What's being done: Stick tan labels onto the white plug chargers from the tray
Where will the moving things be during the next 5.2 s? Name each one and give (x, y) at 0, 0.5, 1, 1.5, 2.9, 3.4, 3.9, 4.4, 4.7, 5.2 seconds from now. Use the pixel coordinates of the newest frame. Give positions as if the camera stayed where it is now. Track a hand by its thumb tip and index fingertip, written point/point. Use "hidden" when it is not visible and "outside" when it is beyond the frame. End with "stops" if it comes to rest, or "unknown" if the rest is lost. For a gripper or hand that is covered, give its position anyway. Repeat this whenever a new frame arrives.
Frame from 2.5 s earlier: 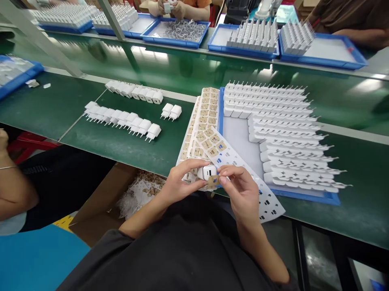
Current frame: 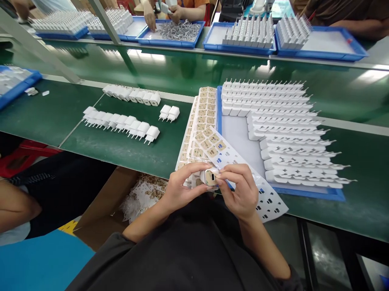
white plug charger: (209, 177) (216, 179) (213, 179) (211, 180) (80, 189) (91, 184) (153, 181) (177, 190) (182, 183) (190, 183)
tan label: (211, 178) (217, 184) (219, 183) (213, 183) (83, 187) (94, 182) (155, 181) (180, 191) (184, 183) (192, 183)
left hand: (210, 186)/(209, 167) (214, 189)/(215, 168) (214, 189)/(216, 175) (213, 187)/(214, 173) (91, 190)/(71, 185) (102, 188)/(85, 180) (159, 191)/(151, 173) (182, 201)/(179, 179) (183, 193)/(179, 173) (192, 192)/(187, 174)
right hand: (219, 178)/(216, 177) (225, 188)/(221, 189) (233, 178)/(226, 177) (218, 181)/(215, 181) (140, 186)/(142, 183) (132, 190)/(133, 189) (162, 182)/(158, 176) (178, 178)/(183, 177) (181, 186)/(182, 173) (195, 179)/(193, 171)

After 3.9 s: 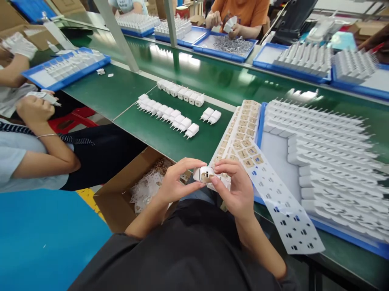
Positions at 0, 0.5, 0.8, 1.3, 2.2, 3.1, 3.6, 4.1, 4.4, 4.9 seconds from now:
white plug charger: (204, 174) (225, 188) (231, 184) (238, 186) (236, 182) (237, 186) (237, 186) (228, 179) (206, 154) (200, 129)
tan label: (207, 175) (230, 191) (236, 185) (243, 187) (239, 184) (240, 188) (241, 188) (236, 181) (202, 208) (189, 205)
left hand: (204, 184)/(205, 166) (227, 201)/(233, 180) (228, 194)/(233, 174) (236, 195)/(241, 177) (234, 191)/(241, 175) (236, 193)/(244, 181) (235, 191)/(244, 181) (227, 186)/(231, 171) (209, 156)/(207, 145) (205, 130)/(204, 123)
right hand: (213, 177)/(215, 170) (232, 178)/(235, 179) (236, 187)/(239, 175) (247, 184)/(249, 176) (248, 184)/(250, 182) (245, 182)/(245, 180) (244, 179)/(245, 178) (243, 183)/(242, 184) (205, 203)/(204, 208) (191, 201)/(187, 203)

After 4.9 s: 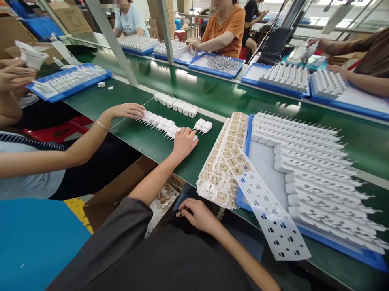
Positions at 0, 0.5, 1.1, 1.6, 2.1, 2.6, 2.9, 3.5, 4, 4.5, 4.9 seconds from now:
white plug charger: hidden hidden hidden hidden hidden hidden (280, 166) (280, 166) (286, 174) (245, 189) (243, 192)
tan label: hidden hidden hidden (243, 179) (243, 179) (244, 182) (246, 183) (249, 212) (261, 215) (247, 216) (256, 203)
label backing sheet: (263, 201) (263, 201) (263, 201) (263, 201) (273, 208) (281, 211) (287, 213) (275, 199) stops
left hand: (197, 139)/(196, 133) (186, 145)/(186, 141) (235, 172)/(241, 165) (237, 179)/(243, 173) (238, 180)/(241, 174) (236, 178)/(241, 173) (237, 178)/(240, 173) (270, 171)/(274, 158) (288, 183)/(287, 171) (246, 197)/(247, 182) (246, 205)/(252, 185)
right hand: (183, 210)/(178, 212) (162, 199)/(159, 196) (243, 198)/(238, 186) (247, 183)/(244, 174) (245, 180)/(244, 178) (249, 181)/(246, 182) (251, 188)/(249, 189) (258, 213)/(258, 215) (272, 216)/(272, 217) (253, 210)/(255, 211) (264, 198)/(266, 197)

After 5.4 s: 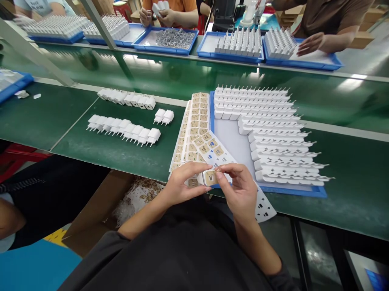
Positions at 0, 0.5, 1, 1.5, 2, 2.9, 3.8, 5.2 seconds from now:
white plug charger: (207, 178) (207, 178) (205, 177) (206, 177) (207, 179) (201, 173) (160, 133) (162, 137)
tan label: (210, 178) (210, 178) (207, 178) (207, 178) (208, 182) (204, 181) (152, 190) hidden
label backing sheet: (231, 168) (231, 168) (231, 168) (231, 168) (231, 168) (231, 168) hidden (224, 184)
left hand: (211, 189)/(214, 168) (211, 188)/(215, 168) (210, 187)/(213, 167) (209, 185)/(206, 170) (211, 184)/(210, 175) (203, 182)/(201, 166) (167, 132)/(165, 127) (209, 155)/(212, 147)
right hand: (219, 172)/(220, 170) (218, 174)/(220, 171) (214, 174)/(216, 166) (209, 179)/(210, 169) (210, 175)/(212, 173) (207, 184)/(205, 185) (149, 194)/(149, 191) (216, 155)/(212, 151)

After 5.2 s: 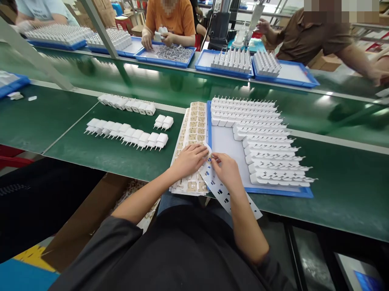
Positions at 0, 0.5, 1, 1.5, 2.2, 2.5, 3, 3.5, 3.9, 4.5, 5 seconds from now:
white plug charger: (238, 136) (238, 136) (244, 135) (231, 153) (203, 175) (203, 177) stops
tan label: (210, 158) (211, 161) (213, 184) (222, 185) (207, 200) (211, 181) (210, 180) (209, 180) (207, 180) (206, 181) (201, 180)
label backing sheet: (221, 186) (223, 184) (224, 174) stops
left hand: (207, 159)/(210, 151) (201, 155)/(208, 148) (240, 140)/(243, 128) (230, 159)/(222, 141) (202, 184)/(202, 167) (202, 187)/(205, 170) (203, 188)/(206, 170) (204, 188)/(207, 170) (204, 188)/(207, 171) (203, 189)/(207, 172) (200, 187)/(197, 175)
right hand: (213, 159)/(210, 156) (215, 162)/(212, 164) (220, 183)/(219, 185) (230, 183)/(229, 185) (214, 190)/(213, 193) (219, 175)/(218, 180) (216, 175)/(217, 178) (215, 175)/(217, 178) (215, 176)/(216, 178) (210, 177)/(213, 179) (205, 183)/(205, 171)

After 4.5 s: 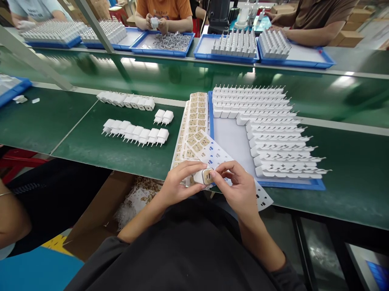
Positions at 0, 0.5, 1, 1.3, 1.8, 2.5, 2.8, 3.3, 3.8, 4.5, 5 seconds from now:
white plug charger: (204, 176) (201, 175) (201, 176) (201, 177) (194, 174) (109, 172) (132, 159) (167, 134) (137, 126) hidden hidden
tan label: (207, 176) (203, 176) (204, 183) (204, 182) (195, 177) (157, 200) hidden hidden hidden hidden hidden
pair of white plug chargers: (163, 117) (163, 117) (163, 117) (163, 117) (163, 117) (163, 117) (163, 117) (163, 117) (163, 117) (162, 111) (69, 137)
row of white plug chargers: (136, 132) (136, 132) (136, 132) (136, 132) (136, 132) (136, 132) (136, 132) (136, 132) (103, 124) (109, 125) (109, 125)
left hand: (205, 185)/(208, 167) (202, 183)/(197, 171) (204, 183)/(203, 181) (205, 184)/(202, 182) (199, 181)/(194, 168) (128, 172)/(120, 164) (148, 158)/(141, 150) (175, 134)/(171, 127) (146, 128)/(145, 123) (168, 116)/(157, 103) (80, 136)/(59, 130)
right hand: (212, 172)/(215, 174) (206, 179)/(206, 166) (205, 177)/(207, 175) (207, 175)/(207, 175) (205, 177)/(202, 178) (153, 202)/(154, 199) (158, 204)/(159, 202) (160, 205)/(161, 203) (162, 205)/(162, 203) stops

